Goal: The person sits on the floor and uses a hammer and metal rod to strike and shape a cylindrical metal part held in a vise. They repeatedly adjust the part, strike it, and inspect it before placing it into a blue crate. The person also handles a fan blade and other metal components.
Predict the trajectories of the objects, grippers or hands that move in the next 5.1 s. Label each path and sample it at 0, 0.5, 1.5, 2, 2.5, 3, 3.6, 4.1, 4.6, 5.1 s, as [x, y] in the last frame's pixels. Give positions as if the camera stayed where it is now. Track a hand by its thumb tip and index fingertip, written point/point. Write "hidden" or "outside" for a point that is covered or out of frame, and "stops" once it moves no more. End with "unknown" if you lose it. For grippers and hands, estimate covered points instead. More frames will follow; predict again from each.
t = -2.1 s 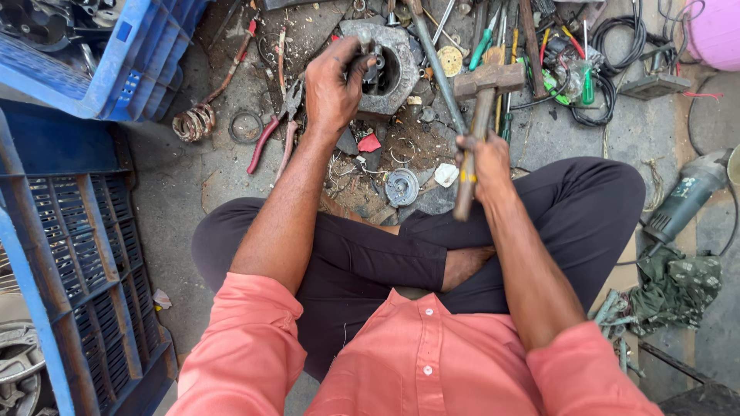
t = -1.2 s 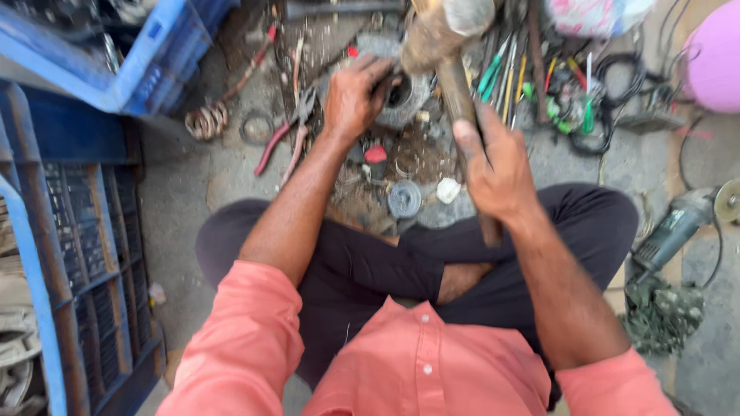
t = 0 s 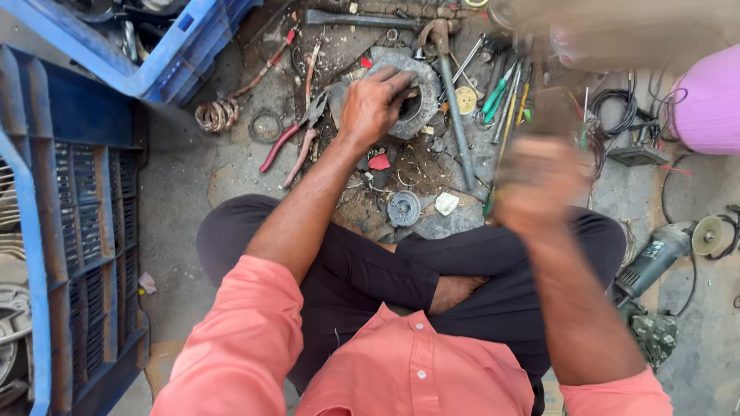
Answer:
sledgehammer with wooden handle: [555, 81] [541, 109] [491, 171] [480, 168] [481, 171] [499, 153] stops
cast metal part with cylindrical tube: [404, 99] [395, 99] [392, 92] [392, 91] [389, 67] [400, 74] [386, 82] [381, 80] [406, 89] [400, 115]
left hand: [407, 96]/[412, 80] [391, 76]/[390, 61] [355, 123]/[342, 76] [384, 108]/[386, 59] [391, 67]/[373, 32] [388, 54]/[391, 55] [396, 52]/[393, 55] [386, 45]/[381, 49] [425, 88]/[395, 29] [423, 137]/[428, 104]
right hand: [495, 136]/[499, 110] [544, 153]/[525, 136] [471, 180]/[469, 181] [457, 183]/[464, 179] [463, 183]/[475, 179] [416, 118]/[436, 109] [402, 116]/[419, 127] [411, 112]/[422, 124] [438, 102]/[442, 119] [444, 114]/[449, 137]

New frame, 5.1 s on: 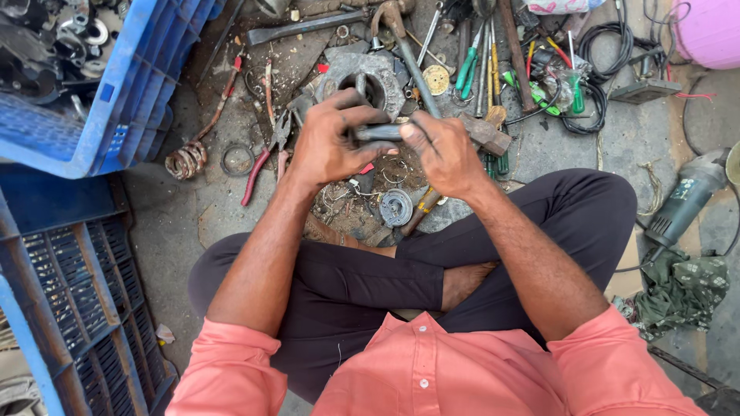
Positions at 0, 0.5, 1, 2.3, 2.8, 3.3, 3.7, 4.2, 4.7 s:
cast metal part with cylindrical tube: [361, 133] [371, 133] [355, 131] [199, 164] [204, 153] [293, 227] [353, 239] [338, 279] [345, 264]
pliers with red and pink handles: [276, 142] [276, 142] [276, 142] [260, 150] [307, 173] [382, 173] [398, 222] [369, 223] [364, 247]
left hand: [388, 151]/[385, 117] [396, 150]/[390, 120] [388, 148]/[380, 123] [195, 161]/[201, 138] [166, 162]/[212, 139] [326, 246]/[304, 202] [386, 260]/[364, 217] [370, 298]/[337, 248] [351, 293]/[333, 269]
right hand: [404, 125]/[418, 144] [417, 126]/[413, 135] [425, 122]/[423, 140] [262, 179]/[285, 174] [334, 181]/[336, 184] [400, 218]/[383, 168] [424, 285]/[375, 217] [402, 268]/[384, 240] [381, 282]/[373, 247]

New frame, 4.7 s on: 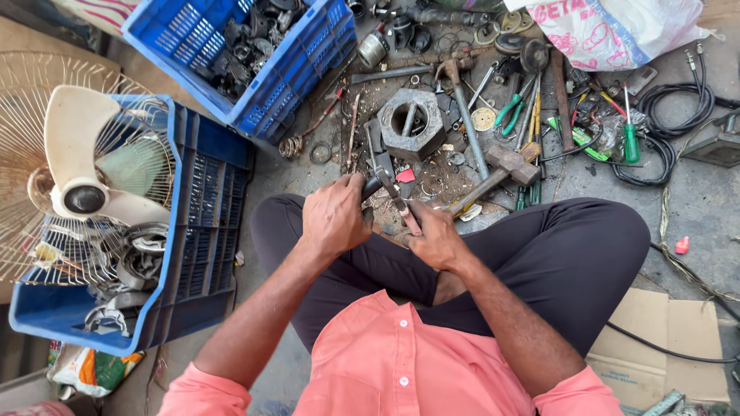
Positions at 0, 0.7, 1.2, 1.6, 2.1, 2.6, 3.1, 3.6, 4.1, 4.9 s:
cast metal part with cylindrical tube: [368, 188] [281, 207] [343, 203] [330, 200] [322, 202] [323, 197] [350, 193] [354, 197] [377, 164] [459, 102]
pliers with red and pink handles: [395, 199] [581, 144] [552, 134] [520, 115] [518, 118] [549, 114] [561, 122] [548, 129] [519, 126] [519, 126]
left hand: [367, 214]/[358, 188] [286, 217]/[278, 198] [365, 213]/[352, 208] [350, 201]/[343, 197] [341, 203]/[335, 197] [342, 204]/[336, 192] [374, 222]/[362, 169] [376, 223]/[360, 180] [354, 169]/[392, 160] [360, 124]/[370, 131]
right hand: [405, 237]/[405, 206] [549, 155]/[568, 134] [530, 162]/[530, 148] [511, 144]/[506, 139] [519, 148]/[530, 147] [549, 135]/[580, 111] [549, 132]/[580, 123] [526, 143]/[564, 124] [372, 183]/[398, 143] [431, 111]/[460, 88]

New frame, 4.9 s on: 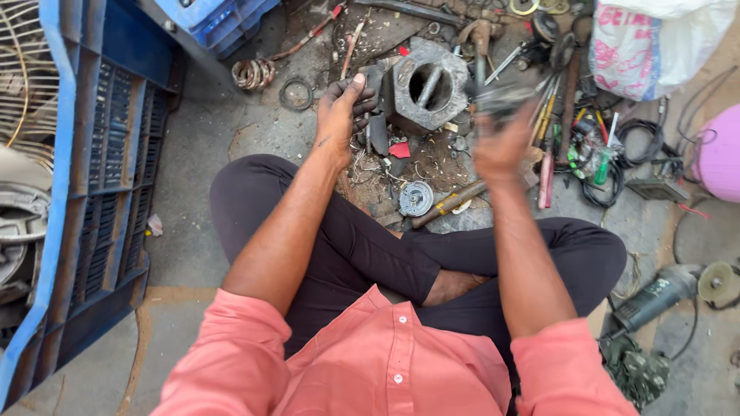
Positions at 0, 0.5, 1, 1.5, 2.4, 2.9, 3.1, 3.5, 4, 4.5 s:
cast metal part with cylindrical tube: [503, 104] [453, 107] [456, 111] [460, 94] [441, 108] [443, 105] [441, 116] [422, 146] [425, 147] [428, 158]
left hand: [358, 78]/[360, 86] [372, 82]/[369, 85] [380, 90]/[377, 90] [391, 103]/[385, 91] [415, 137]/[419, 113] [417, 131]/[428, 118] [416, 140]/[426, 125] [409, 150]/[430, 119] [415, 144]/[427, 115] [414, 142]/[423, 119]
right hand: [470, 104]/[504, 85] [435, 114]/[469, 81] [440, 120]/[473, 95] [435, 107]/[490, 83] [434, 129]/[461, 110] [450, 136]/[483, 78] [434, 151]/[465, 95] [424, 174]/[446, 123] [432, 178]/[446, 145] [438, 180]/[449, 165]

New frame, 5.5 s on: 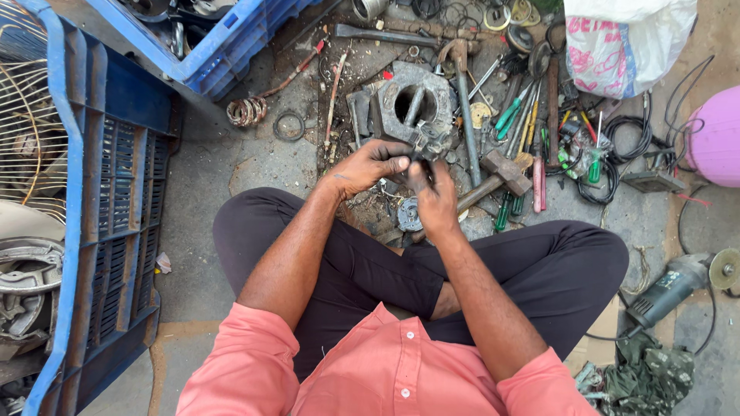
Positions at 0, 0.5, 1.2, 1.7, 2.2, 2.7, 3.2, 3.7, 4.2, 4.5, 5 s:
cast metal part with cylindrical tube: [427, 144] [417, 152] [504, 128] [453, 139] [469, 140] [439, 140] [433, 123] [419, 138] [422, 142] [437, 140] [463, 207]
left hand: [409, 165]/[418, 164] [404, 167]/[413, 134] [386, 121]/[385, 114] [378, 118]/[377, 120] [368, 114]/[369, 114] [364, 115]/[365, 114] [370, 118]/[368, 115] [402, 135]/[413, 120] [405, 139]/[410, 126] [398, 124]/[407, 119] [403, 127]/[410, 114]
right hand: [412, 168]/[411, 167] [412, 173]/[415, 166] [467, 151]/[465, 145] [463, 152]/[449, 164] [482, 161]/[456, 173] [445, 158]/[445, 161] [436, 160]/[432, 162] [434, 160]/[434, 170] [429, 167]/[436, 159] [455, 164]/[434, 158] [492, 187]/[456, 192]

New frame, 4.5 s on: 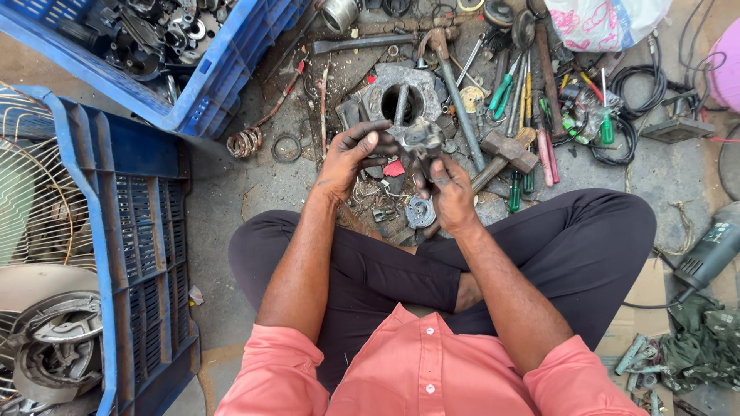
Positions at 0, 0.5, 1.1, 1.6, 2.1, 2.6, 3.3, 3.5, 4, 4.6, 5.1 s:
cast metal part with cylindrical tube: [419, 141] [442, 206] [435, 228] [453, 135] [436, 151] [408, 159] [403, 145] [407, 143] [409, 106] [400, 111] [398, 112]
left hand: [375, 134]/[387, 126] [381, 136]/[387, 121] [377, 136]/[384, 121] [374, 134]/[382, 122] [377, 135]/[385, 121] [385, 161]/[400, 135] [392, 152]/[394, 138] [395, 156]/[390, 139] [376, 135]/[370, 122] stops
right hand: [440, 161]/[420, 159] [466, 181]/[433, 193] [452, 193]/[424, 211] [475, 151]/[435, 165] [464, 166]/[421, 188] [434, 159]/[399, 185] [445, 151]/[428, 155] [444, 150]/[424, 163] [430, 128]/[409, 143] [416, 136]/[406, 157] [403, 146]/[424, 143]

